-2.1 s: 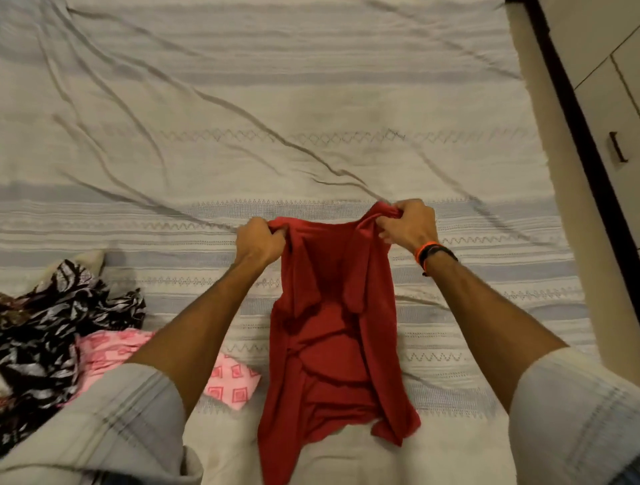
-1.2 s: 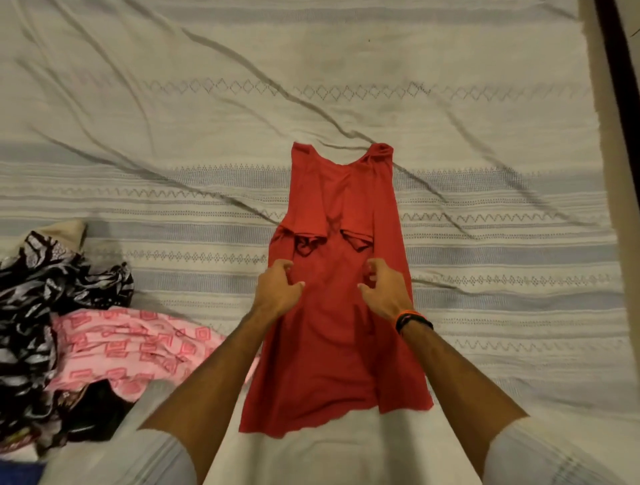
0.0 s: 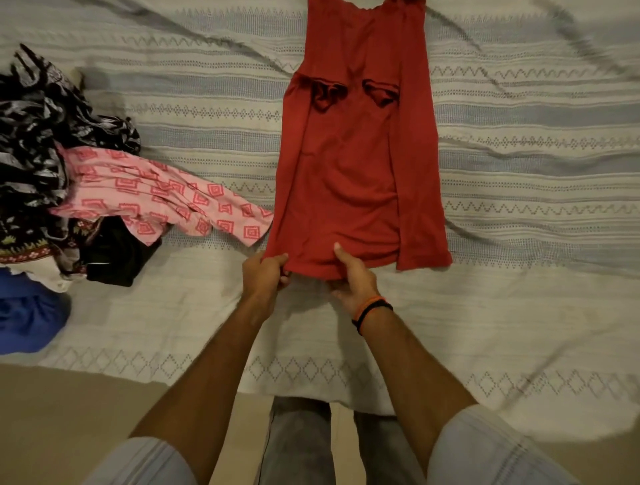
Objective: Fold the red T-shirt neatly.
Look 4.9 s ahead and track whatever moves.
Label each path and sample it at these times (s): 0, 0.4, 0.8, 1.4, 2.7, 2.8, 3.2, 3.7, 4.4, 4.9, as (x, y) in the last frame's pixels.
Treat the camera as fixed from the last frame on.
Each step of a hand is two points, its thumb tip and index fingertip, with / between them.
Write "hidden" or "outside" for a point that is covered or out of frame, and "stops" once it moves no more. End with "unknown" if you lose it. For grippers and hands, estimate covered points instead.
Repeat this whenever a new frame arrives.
red T-shirt: (357, 138) (358, 139) (360, 148) (364, 152) (372, 157) (371, 157) (370, 156) (367, 150) (364, 146) (363, 143)
left hand: (285, 261)/(284, 260) (277, 261)/(273, 263) (303, 260)/(287, 262) (301, 264)/(283, 265) (395, 279)/(411, 264) (394, 282)/(412, 266) (397, 261)/(399, 246) (413, 219)/(402, 217) (397, 137)/(386, 131) (396, 159)/(394, 140)
right hand: (330, 243)/(336, 255) (388, 255)/(403, 259) (430, 254)/(431, 248) (447, 242)/(445, 248) (473, 242)/(483, 241) (474, 245)/(484, 244) (444, 251)/(447, 243) (410, 266)/(409, 256) (400, 277)/(400, 252) (405, 278)/(410, 250)

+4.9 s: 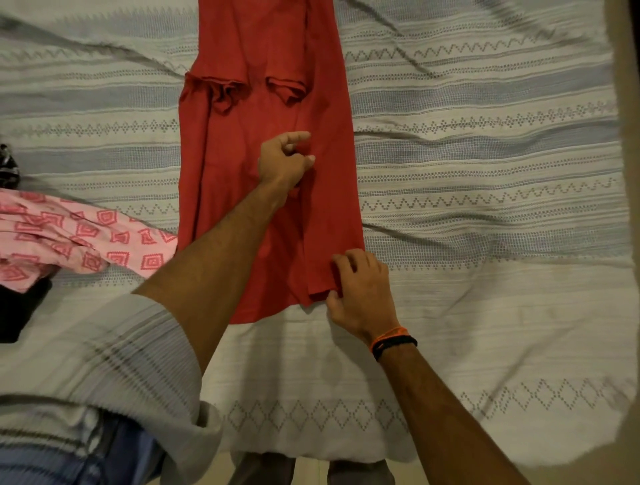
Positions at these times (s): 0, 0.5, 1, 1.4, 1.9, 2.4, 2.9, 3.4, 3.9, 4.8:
red T-shirt: (268, 145) (268, 155) (267, 159) (266, 162) (268, 155) (266, 144) (269, 135) (270, 135) (274, 136) (279, 126)
left hand: (311, 160)/(307, 138) (328, 272)/(309, 265) (312, 272)/(303, 281) (297, 289)/(283, 288) (320, 280)/(297, 271) (307, 165)/(297, 159) (300, 99)/(291, 99) (285, 98)/(277, 90) (288, 38)/(261, 42) (266, 8)/(222, 29)
right hand: (335, 295)/(338, 261) (358, 261)/(374, 255) (354, 276)/(358, 282) (356, 284)/(372, 284) (355, 278)/(364, 268) (347, 189)/(355, 181) (334, 110)/(348, 108) (334, 112)/(352, 105) (328, 66)/(334, 57) (319, 63)/(328, 50)

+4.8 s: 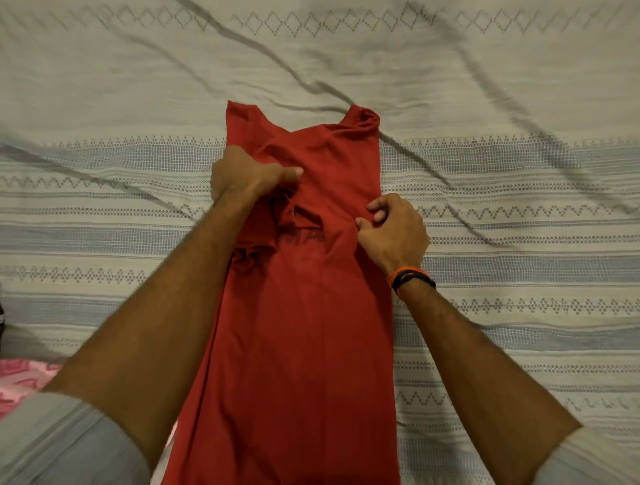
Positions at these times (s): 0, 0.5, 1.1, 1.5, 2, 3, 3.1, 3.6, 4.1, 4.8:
red T-shirt: (308, 300) (309, 303) (303, 304) (302, 302) (303, 300) (263, 358) (263, 358) (249, 399) (241, 407) (245, 364)
left hand: (305, 164)/(250, 166) (246, 146)/(243, 162) (260, 203)/(230, 189) (250, 198)/(212, 193) (244, 178)/(209, 171) (183, 415)/(167, 400) (186, 445)/(172, 426) outside outside/(150, 482) (176, 364)/(175, 352)
right hand: (358, 220)/(371, 208) (340, 221)/(354, 207) (302, 258)/(354, 209) (306, 239)/(354, 206) (325, 199)/(331, 145) (231, 434)/(234, 404) (218, 462)/(219, 440) outside/(195, 482) outside outside

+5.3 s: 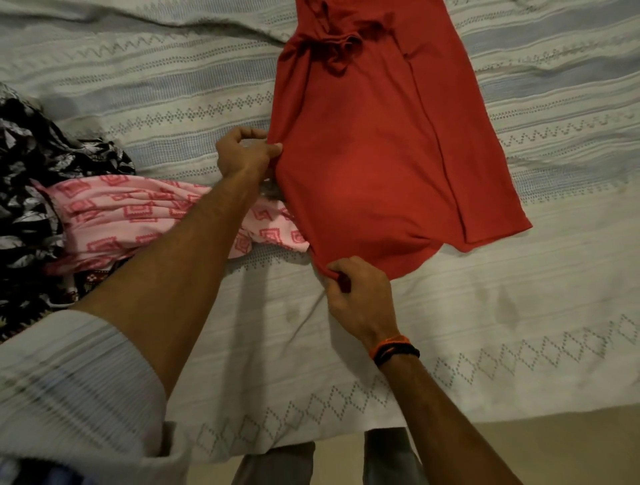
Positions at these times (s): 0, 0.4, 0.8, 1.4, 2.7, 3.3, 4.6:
red T-shirt: (378, 100) (401, 95) (417, 101) (429, 100) (440, 111) (436, 104) (419, 94)
left hand: (281, 147)/(265, 136) (323, 108)/(314, 98) (385, 150)/(397, 132) (385, 235)/(353, 223) (420, 266)/(400, 246) (436, 254)/(418, 246) (358, 153)/(347, 141)
right hand: (331, 280)/(326, 272) (388, 253)/(388, 250) (419, 243)/(423, 244) (460, 247)/(467, 245) (480, 239)/(492, 210) (465, 237)/(464, 224) (399, 171)/(402, 162)

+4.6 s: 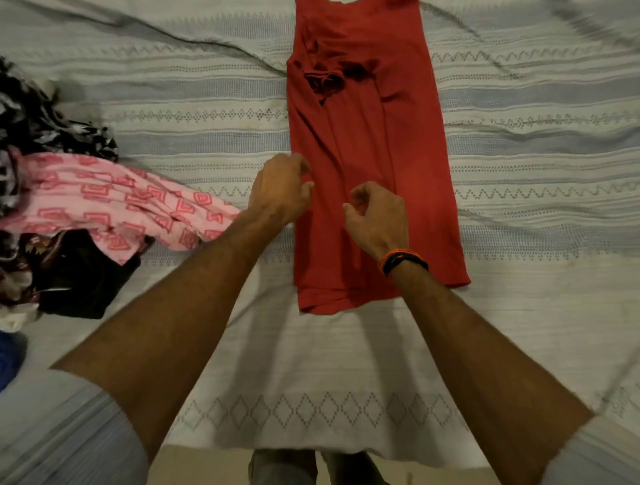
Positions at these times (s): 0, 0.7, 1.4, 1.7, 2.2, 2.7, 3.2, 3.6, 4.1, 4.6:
left hand: (311, 178)/(304, 166) (316, 93)/(323, 90) (309, 103)/(314, 102) (305, 126)/(323, 119) (313, 125)/(319, 119) (312, 124)/(320, 120) (342, 108)/(343, 103) (321, 122)/(332, 106) (345, 164)/(341, 114) (326, 57)/(323, 50)
right hand: (343, 202)/(350, 194) (340, 182)/(343, 188) (342, 182)/(345, 188) (342, 183)/(345, 189) (341, 184)/(345, 188) (341, 186)/(345, 191) (343, 185)/(346, 189) (352, 183)/(364, 178) (334, 217)/(339, 171) (350, 102)/(354, 92)

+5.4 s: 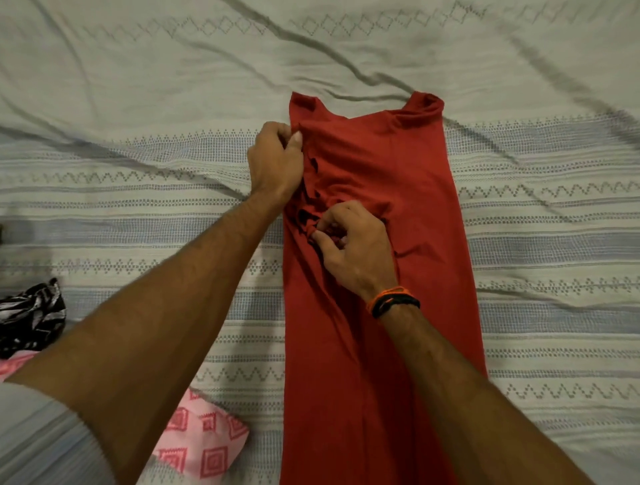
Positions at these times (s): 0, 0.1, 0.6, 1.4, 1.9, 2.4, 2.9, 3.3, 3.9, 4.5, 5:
red T-shirt: (378, 305) (378, 306) (377, 304) (376, 304) (375, 305) (375, 307) (378, 306) (378, 300) (377, 298) (379, 323) (388, 360)
left hand: (294, 133)/(292, 136) (288, 132)/(288, 139) (320, 151)/(329, 157) (323, 184)/(293, 187) (304, 199)/(290, 193) (267, 96)/(272, 102) (355, 82)/(349, 90) (334, 167)/(345, 152) (354, 251)/(330, 180) (345, 349)/(299, 298) outside/(286, 451)
right hand: (316, 233)/(322, 230) (319, 232)/(324, 230) (314, 205)/(335, 187) (345, 191)/(356, 171) (346, 198)/(351, 180) (321, 219)/(329, 177) (345, 163)/(360, 158) (415, 160)/(415, 153) (339, 227)/(356, 185) (391, 357)/(402, 319) (456, 474)/(501, 449)

